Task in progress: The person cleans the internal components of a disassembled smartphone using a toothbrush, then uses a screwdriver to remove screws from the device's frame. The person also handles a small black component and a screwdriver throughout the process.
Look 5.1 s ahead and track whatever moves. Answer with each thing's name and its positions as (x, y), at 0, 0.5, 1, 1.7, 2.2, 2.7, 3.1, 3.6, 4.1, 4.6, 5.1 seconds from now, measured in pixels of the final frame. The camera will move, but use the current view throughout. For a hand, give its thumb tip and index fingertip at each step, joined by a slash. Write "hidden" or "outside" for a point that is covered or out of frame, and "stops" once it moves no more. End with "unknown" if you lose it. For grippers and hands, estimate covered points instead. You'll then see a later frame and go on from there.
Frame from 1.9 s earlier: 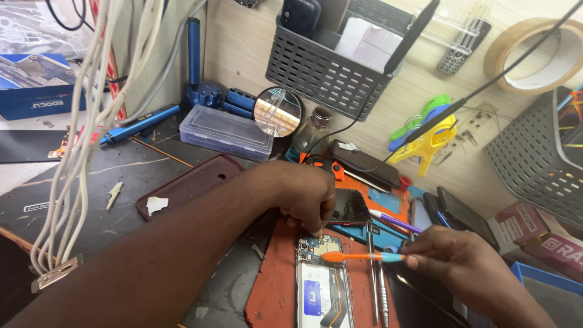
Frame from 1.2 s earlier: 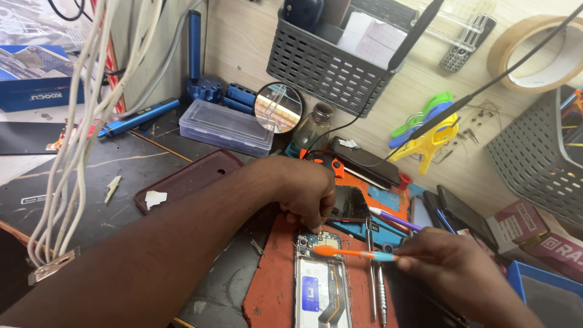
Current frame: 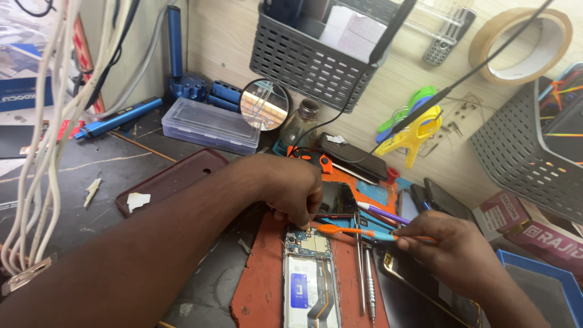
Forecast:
orange and blue toothbrush: (374, 234) (357, 235) (358, 239) (355, 254) (384, 244) (360, 254) (372, 277) (370, 305) (397, 314) (376, 310) (377, 304)
left hand: (300, 225)/(301, 223) (304, 223)/(301, 222) (307, 219)/(302, 222) (301, 216)/(301, 222) (300, 226)/(300, 226) (298, 225)/(300, 225) (299, 224)/(300, 223) (300, 224)/(301, 223) outside/(310, 281) (319, 322)/(313, 292) (316, 322)/(316, 292)
right hand: (395, 242)/(399, 234) (382, 249)/(386, 240) (385, 257)/(389, 248) (383, 269)/(384, 259) (410, 256)/(409, 248) (395, 270)/(393, 260) (401, 279)/(397, 268) (399, 302)/(391, 292) (430, 305)/(419, 291) (409, 304)/(407, 293) (404, 304)/(399, 290)

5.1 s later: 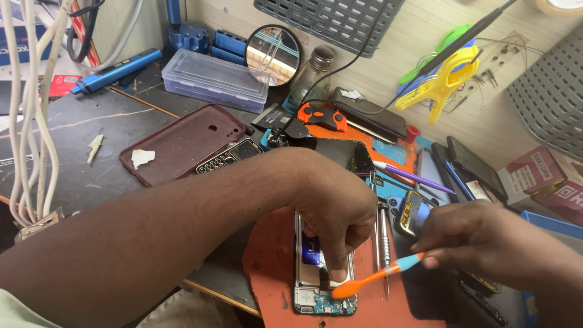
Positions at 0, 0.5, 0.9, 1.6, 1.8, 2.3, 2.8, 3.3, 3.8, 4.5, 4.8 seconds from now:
orange and blue toothbrush: (394, 268) (394, 275) (402, 279) (379, 282) (394, 272) (441, 192) (400, 191) stops
left hand: (330, 285)/(329, 255) (327, 301)/(321, 253) (324, 291)/(328, 255) (323, 294)/(327, 256) (321, 292)/(325, 259) (323, 300)/(320, 270) (330, 292)/(325, 264) (327, 287)/(325, 264) (335, 177)/(327, 161) (292, 203)/(295, 190) (315, 208)/(306, 193)
right hand: (423, 268)/(417, 255) (429, 273)/(421, 258) (428, 274)/(423, 261) (415, 273)/(408, 262) (421, 269)/(412, 255) (475, 212)/(470, 204) (464, 188)/(475, 178) (388, 194)/(405, 194) (402, 196)/(413, 197) (413, 190)/(419, 198) (408, 193)/(412, 201)

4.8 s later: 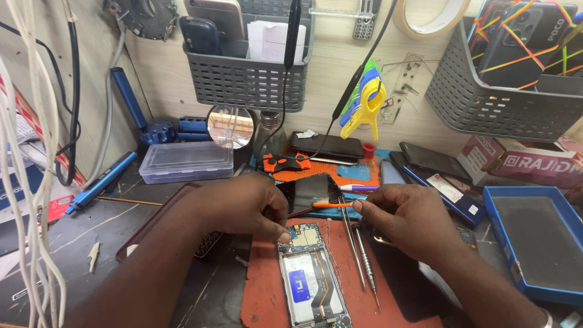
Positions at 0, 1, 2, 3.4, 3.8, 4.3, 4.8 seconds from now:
left hand: (281, 243)/(274, 233) (297, 252)/(284, 237) (298, 249)/(284, 238) (290, 248)/(282, 238) (293, 250)/(284, 239) (292, 249)/(279, 239) (289, 250)/(276, 237)
right hand: (354, 205)/(365, 209) (351, 215)/(361, 217) (347, 219)/(358, 218) (352, 215)/(362, 214) (350, 215)/(361, 216) (409, 171)/(418, 172) (408, 174)/(418, 177)

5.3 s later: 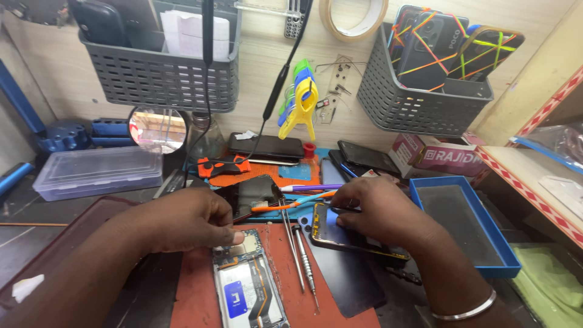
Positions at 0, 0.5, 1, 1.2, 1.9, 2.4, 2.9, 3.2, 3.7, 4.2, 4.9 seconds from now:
black phone mid-frame: (358, 232) (354, 201) (335, 215) (328, 217) (289, 244) (245, 284) (244, 288) (246, 288) (242, 292) (238, 290) (246, 296)
left hand: (245, 242)/(215, 245) (252, 223)/(227, 231) (260, 222)/(264, 217) (260, 232)/(264, 228) (233, 218)/(241, 207) (209, 245)/(220, 234) (210, 257)/(217, 236) (216, 252)/(222, 236) (237, 242)/(209, 240) (243, 252)/(214, 237) (247, 239)/(240, 244)
right hand: (340, 223)/(333, 203) (355, 186)/(346, 178) (346, 181)/(342, 163) (338, 182)/(334, 165) (300, 264)/(282, 216) (268, 276)/(265, 249) (285, 320)/(274, 254) (296, 314)/(280, 265) (297, 291)/(266, 252) (288, 299)/(268, 266) (303, 302)/(278, 268)

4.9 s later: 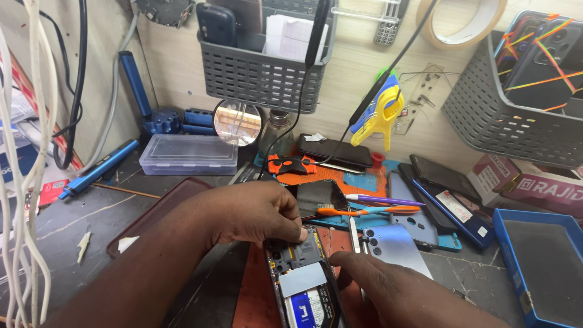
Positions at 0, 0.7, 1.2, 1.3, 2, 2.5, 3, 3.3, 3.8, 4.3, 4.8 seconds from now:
opened smartphone with exposed battery: (306, 299) (331, 281) (335, 262) (336, 262) (339, 261) (338, 247) (333, 225) (329, 206) (332, 192) (335, 190) (327, 199)
black phone mid-frame: (305, 293) (327, 277) (333, 257) (334, 257) (337, 256) (335, 243) (331, 221) (326, 202) (329, 190) (332, 188) (324, 195)
left hand: (308, 238)/(300, 241) (321, 208)/(319, 203) (312, 212)/(315, 205) (313, 211)/(316, 203) (314, 206)/(315, 202) (310, 192)/(310, 185) (302, 174)/(301, 171) (293, 158)/(293, 157) (289, 152)/(288, 153) (288, 149)/(289, 158) (288, 147)/(290, 157)
right hand: (356, 313)/(332, 273) (345, 258)/(335, 251) (343, 243)/(346, 232) (346, 244)/(350, 228) (347, 239)/(349, 235) (355, 244)/(354, 242) (354, 245)/(353, 252) (353, 255)/(350, 255) (346, 245)/(344, 224) (349, 246)/(344, 219) (365, 233)/(351, 249)

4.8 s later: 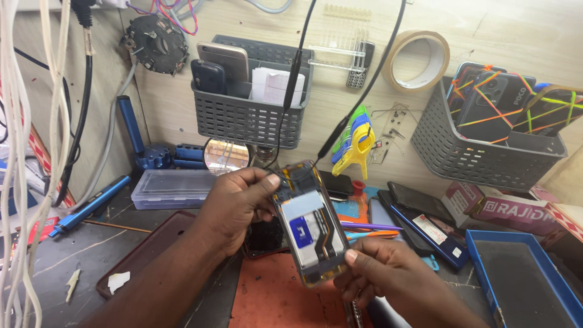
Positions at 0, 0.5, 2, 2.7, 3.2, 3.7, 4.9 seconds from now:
opened smartphone with exposed battery: (312, 225) (335, 292) (351, 278) (348, 285) (345, 273) (338, 228) (339, 206)
black phone mid-frame: (311, 221) (335, 287) (351, 274) (350, 280) (347, 270) (338, 225) (339, 203)
left hand: (277, 178)/(278, 187) (320, 231)/(320, 237) (334, 243)/(329, 246) (336, 260)/(332, 260) (332, 265)/(327, 269) (313, 220)/(316, 234) (320, 241)/(311, 254)
right hand: (349, 256)/(338, 271) (368, 233)/(358, 249) (354, 245)/(349, 226) (374, 228)/(361, 223) (383, 220)/(371, 219) (372, 227)/(356, 229) (357, 254)/(360, 273)

